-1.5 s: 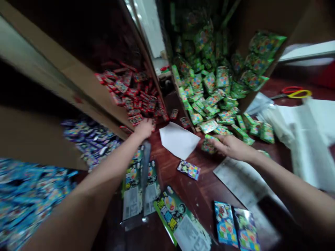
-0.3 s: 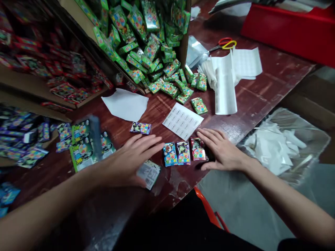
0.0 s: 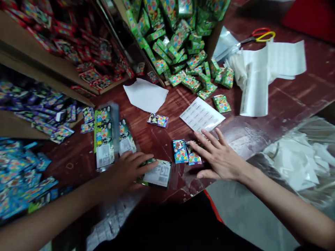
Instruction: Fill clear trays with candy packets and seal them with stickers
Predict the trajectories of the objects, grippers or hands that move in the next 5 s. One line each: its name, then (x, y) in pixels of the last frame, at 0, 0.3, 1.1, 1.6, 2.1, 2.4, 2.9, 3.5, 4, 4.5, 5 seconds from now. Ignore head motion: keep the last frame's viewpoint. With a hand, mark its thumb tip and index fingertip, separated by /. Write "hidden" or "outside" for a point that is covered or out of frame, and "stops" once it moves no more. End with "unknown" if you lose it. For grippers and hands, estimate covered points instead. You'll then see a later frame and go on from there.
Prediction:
clear tray pack with green printed label: (152, 172) (148, 184) (153, 179) (155, 176) (159, 173) (160, 172) (158, 170) (159, 169) (154, 161) (148, 178) (144, 179)
blue candy packet: (180, 151) (178, 153) (171, 172) (173, 169) hidden hidden hidden hidden hidden hidden hidden
purple candy packet: (194, 155) hidden hidden (182, 168) (176, 167) hidden hidden hidden hidden hidden hidden
red candy packet: hidden hidden hidden (186, 169) (182, 165) (176, 166) (174, 168) hidden hidden hidden hidden
green candy packet: (223, 150) (213, 148) (200, 158) (196, 162) (193, 166) (185, 168) (181, 167) (176, 163) (159, 144) hidden hidden
left hand: (141, 181)/(158, 164) (147, 195)/(146, 171) (150, 192)/(147, 168) (155, 191)/(153, 164) (158, 190)/(156, 162) (160, 186)/(156, 160) (157, 186)/(156, 160) (157, 181)/(155, 158) (158, 168)/(139, 146) (140, 165)/(140, 152) (131, 157)/(135, 151)
right hand: (197, 177)/(190, 143) (180, 166)/(171, 145) (173, 185)/(160, 160) (184, 181)/(170, 159) (189, 178)/(175, 157) (179, 182)/(169, 157) (183, 191)/(168, 152) (182, 175)/(169, 152) (162, 152)/(159, 138) (152, 156)/(154, 143) (148, 157)/(146, 147)

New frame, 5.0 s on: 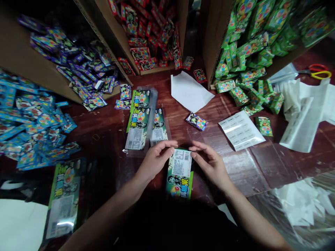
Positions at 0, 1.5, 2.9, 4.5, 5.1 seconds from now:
clear tray pack with green printed label: (180, 173) (186, 174) (186, 174) (186, 174) (183, 180)
white sticker sheet: (241, 130) (229, 143) (231, 139) (236, 142) (230, 145)
left hand: (175, 148)/(177, 143) (235, 125)/(228, 129) (224, 122)/(219, 126) (225, 145)/(229, 140) (182, 156)/(186, 151)
right hand: (195, 155)/(192, 144) (253, 137)/(249, 137) (254, 136)/(247, 142) (251, 138)/(270, 113) (186, 156)/(189, 127)

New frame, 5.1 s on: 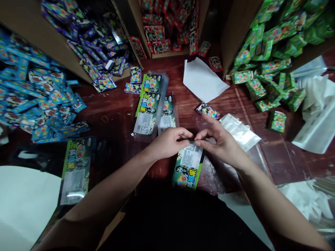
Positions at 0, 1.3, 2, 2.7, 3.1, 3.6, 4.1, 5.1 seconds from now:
clear tray pack with green printed label: (188, 166) (198, 169) (199, 180) (201, 183) (205, 184) (202, 186) (71, 174) (56, 172)
clear tray pack with green printed label: (148, 105) (148, 105) (148, 105) (148, 105) (148, 105) (148, 105) (148, 105) (160, 154)
left hand: (191, 143)/(195, 138) (189, 155)/(186, 137) (190, 150)/(190, 146) (201, 150)/(199, 151) (205, 158)/(203, 153) (204, 161)/(202, 153) (88, 176)/(45, 161) (162, 147)/(168, 130)
right hand: (197, 142)/(202, 113) (210, 152)/(235, 121) (213, 159)/(238, 131) (219, 154)/(235, 122) (229, 161)/(227, 159) (213, 164)/(208, 157) (52, 144)/(57, 139) (173, 140)/(170, 123)

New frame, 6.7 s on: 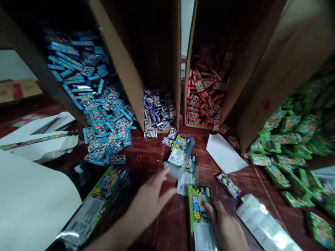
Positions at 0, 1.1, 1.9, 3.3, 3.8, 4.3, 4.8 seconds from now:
clear tray pack with green printed label: (202, 218) (198, 201) stops
blue candy packet: hidden (141, 143) (238, 238) (230, 227) stops
purple candy packet: hidden hidden outside (253, 243) stops
red candy packet: (233, 142) (233, 142) (233, 142) hidden (259, 213) outside outside
green candy packet: hidden hidden hidden (303, 186) outside outside outside
left hand: (174, 188)/(171, 170) (144, 147)/(148, 140) (239, 250)/(250, 216) unknown

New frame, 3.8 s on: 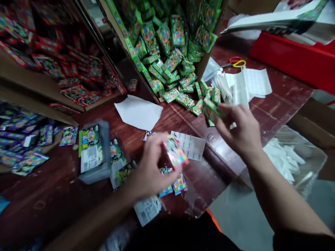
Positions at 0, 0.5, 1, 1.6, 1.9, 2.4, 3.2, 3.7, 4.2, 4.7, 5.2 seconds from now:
clear tray pack with green printed label: (137, 195) (137, 195) (137, 195) (145, 195) (144, 226) (144, 215) (146, 212) (148, 214) (145, 213) (146, 215) (151, 209)
blue candy packet: (165, 184) (165, 184) (165, 184) (165, 184) (166, 189) (165, 210) (162, 212) hidden hidden hidden hidden
purple candy packet: (180, 183) (180, 183) (180, 183) (182, 191) (177, 186) (176, 208) (174, 205) (174, 213) (173, 198) (170, 184) (170, 209)
red candy packet: (176, 151) (195, 173) (199, 173) hidden hidden hidden (192, 188) hidden hidden hidden (193, 186)
green candy packet: (214, 112) (217, 169) (219, 170) (213, 173) (207, 180) (207, 180) (207, 180) (207, 180) (207, 180) (205, 183) (202, 186)
left hand: (175, 159)/(165, 131) (200, 194)/(198, 162) (206, 189)/(211, 165) (123, 215)/(153, 195) (140, 248)/(144, 208) (154, 239)/(137, 205) (154, 236)/(140, 201) (153, 239)/(145, 201) (152, 233)/(137, 204) (154, 235)/(139, 204) (158, 232)/(146, 199)
right hand: (217, 120)/(215, 109) (225, 187)/(217, 156) (220, 185)/(214, 156) (189, 216)/(172, 183) (174, 202)/(162, 181) (175, 221)/(156, 200) (187, 223)/(167, 190) (186, 216)/(168, 204) (177, 216)/(179, 200) (173, 201)/(168, 177) (195, 224)/(177, 186)

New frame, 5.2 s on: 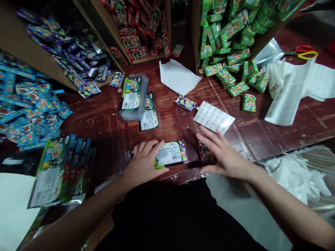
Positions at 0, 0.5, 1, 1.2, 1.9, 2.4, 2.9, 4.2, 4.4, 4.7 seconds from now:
clear tray pack with green printed label: (163, 154) (168, 155) (162, 152) (163, 157) (165, 153) (162, 152) (172, 149) stops
red candy packet: (204, 151) (202, 146) (191, 159) (189, 158) hidden hidden hidden hidden hidden hidden
green candy packet: (217, 148) (213, 150) (203, 161) (201, 157) (188, 149) (185, 147) (175, 123) hidden hidden hidden
left hand: (167, 169)/(164, 142) (170, 168)/(169, 141) (166, 166)/(161, 139) (165, 170)/(164, 141) (167, 166)/(165, 140) (164, 166)/(164, 139) (173, 137)/(165, 121) (165, 126)/(167, 120) (168, 126)/(171, 126) (171, 123)/(172, 126)
right hand: (202, 170)/(198, 136) (201, 160)/(199, 137) (196, 173)/(191, 146) (195, 174)/(185, 147) (200, 159)/(188, 142) (193, 159)/(182, 140) (184, 131)/(181, 122) (182, 130)/(180, 120) (180, 130)/(178, 127) (181, 123)/(181, 126)

